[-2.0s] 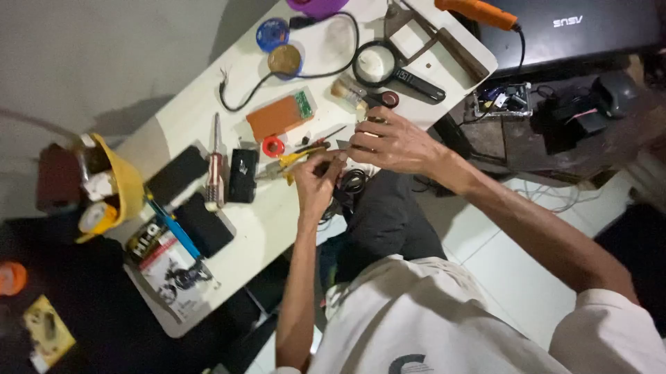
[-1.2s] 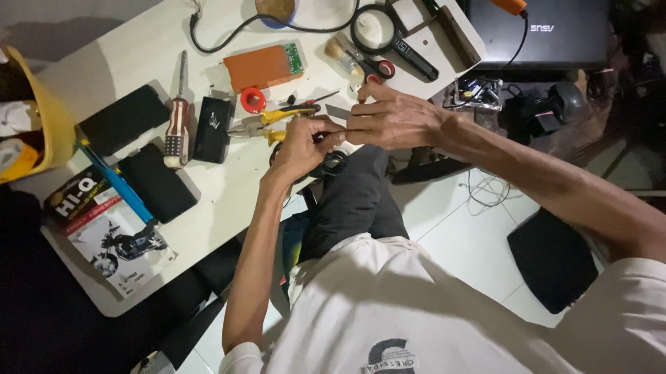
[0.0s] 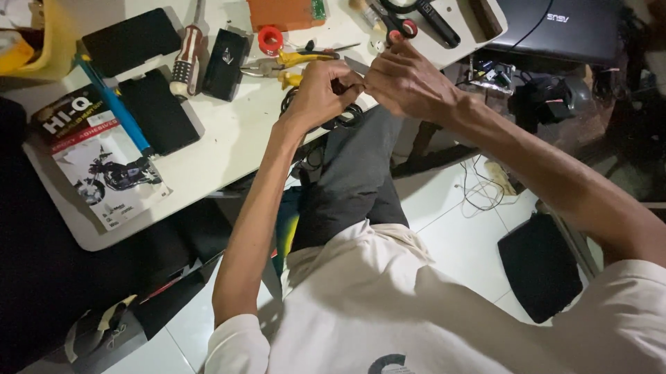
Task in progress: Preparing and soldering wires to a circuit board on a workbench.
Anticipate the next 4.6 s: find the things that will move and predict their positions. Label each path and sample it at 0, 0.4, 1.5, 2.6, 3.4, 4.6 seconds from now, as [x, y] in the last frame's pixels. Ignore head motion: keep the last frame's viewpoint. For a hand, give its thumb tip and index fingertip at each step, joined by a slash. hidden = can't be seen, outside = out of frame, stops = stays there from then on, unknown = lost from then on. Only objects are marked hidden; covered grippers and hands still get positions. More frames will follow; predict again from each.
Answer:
coiled black cable: [325, 112] [326, 109] [351, 101] [322, 103] [320, 109] [323, 110]
left hand: [364, 89]/[360, 93] [363, 86]/[366, 85] [364, 70]/[365, 58] [333, 49]/[335, 40] [332, 53]/[337, 47] [329, 51]/[339, 48]
right hand: [365, 87]/[368, 85] [370, 79]/[374, 83] [372, 79]/[373, 71] [334, 65]/[338, 56] [327, 76]/[329, 75] [336, 71]/[335, 67]

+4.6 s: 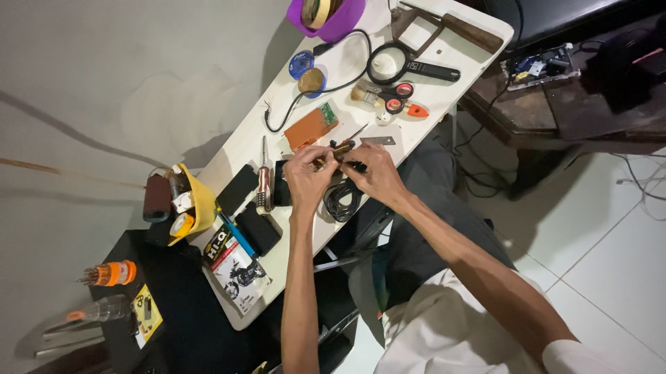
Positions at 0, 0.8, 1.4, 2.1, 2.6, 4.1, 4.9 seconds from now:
left hand: [329, 155]/[334, 151] [330, 156]/[334, 150] [331, 157]/[333, 149] [316, 151]/[319, 147] [332, 154]/[333, 151] [329, 157]/[329, 155] [330, 161]/[329, 156]

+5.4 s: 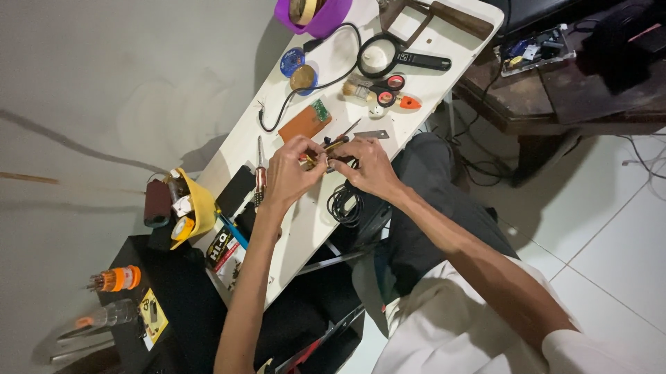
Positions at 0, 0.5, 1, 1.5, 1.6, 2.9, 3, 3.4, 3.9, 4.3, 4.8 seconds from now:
left hand: [324, 159]/[322, 155] [321, 157]/[321, 157] [324, 157]/[319, 153] [322, 157]/[321, 151] [322, 157]/[321, 152] [328, 154]/[330, 152] stops

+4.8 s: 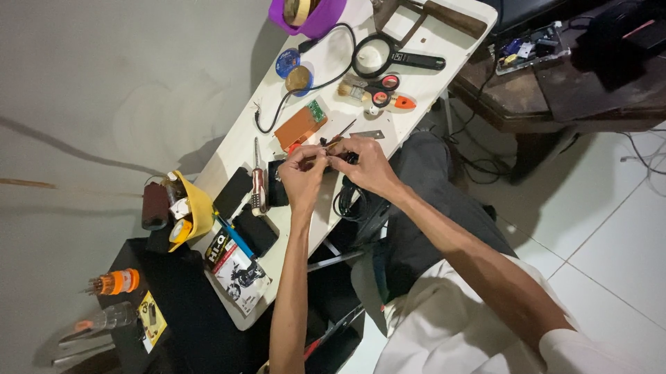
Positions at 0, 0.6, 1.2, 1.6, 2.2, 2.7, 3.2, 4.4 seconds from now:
coiled black cable: [351, 197] [351, 197] [353, 196] [347, 189] [337, 201] [346, 177] [344, 173] [338, 179]
left hand: [325, 155]/[327, 150] [321, 159]/[325, 151] [324, 152]/[328, 148] [317, 152]/[320, 148] [323, 149]/[320, 142] [343, 146]/[344, 139] [346, 144]/[352, 139] [343, 145]/[346, 137]
right hand: [327, 155]/[329, 151] [327, 155]/[326, 153] [327, 155]/[328, 148] [322, 161]/[326, 148] [327, 162]/[327, 154] [350, 134]/[356, 140] [349, 134]/[356, 140] [342, 138]/[345, 139]

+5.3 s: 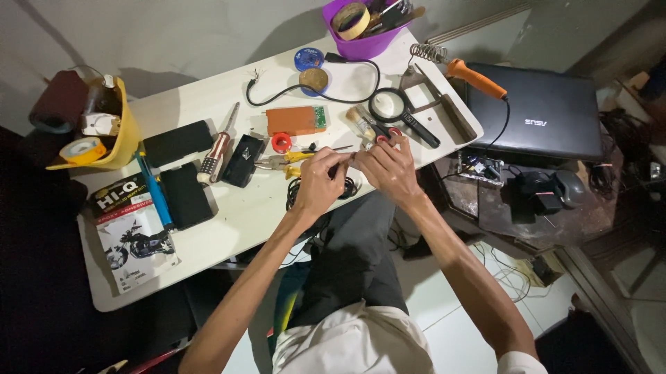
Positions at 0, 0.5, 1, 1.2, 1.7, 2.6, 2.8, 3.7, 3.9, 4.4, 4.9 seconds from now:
left hand: [345, 159]/[355, 153] [345, 159]/[354, 152] [344, 161]/[353, 156] [343, 158]/[352, 152] [340, 155]/[350, 149] [341, 158]/[348, 152] [340, 156]/[347, 151] [338, 157]/[343, 147] [339, 156]/[343, 147] [344, 159]/[353, 159] [345, 158]/[352, 156]

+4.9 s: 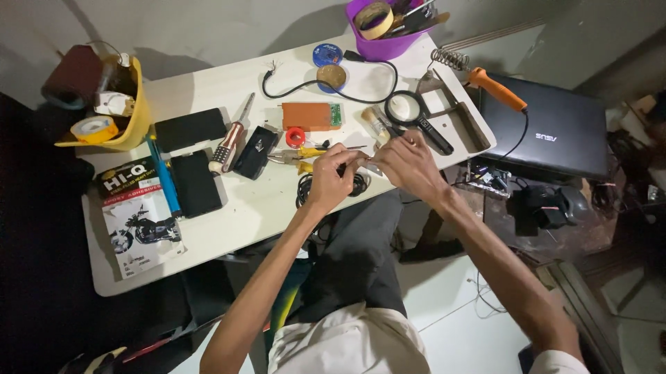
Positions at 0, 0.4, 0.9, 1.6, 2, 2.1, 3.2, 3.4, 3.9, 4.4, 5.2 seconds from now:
coiled black cable: [331, 187] [332, 186] [327, 187] [328, 187] [327, 186] [327, 187] [344, 185] [346, 183] [334, 191] [334, 194] [331, 201]
left hand: [361, 157]/[369, 155] [361, 158]/[366, 154] [364, 161]/[373, 162] [365, 162]/[370, 166] [363, 163]/[367, 164] [364, 162]/[367, 164] [359, 156]/[363, 152] [357, 150]/[359, 144] [343, 149]/[342, 144] [319, 160]/[324, 157] [317, 167]/[321, 165]
right hand: [372, 161]/[376, 160] [376, 157]/[376, 159] [374, 161]/[376, 162] [370, 169]/[376, 165] [369, 162]/[374, 164] [370, 163]/[374, 163] [383, 147]/[383, 142] [368, 159]/[367, 148] [340, 163]/[340, 152] [335, 165]/[337, 165] [333, 166]/[334, 169]

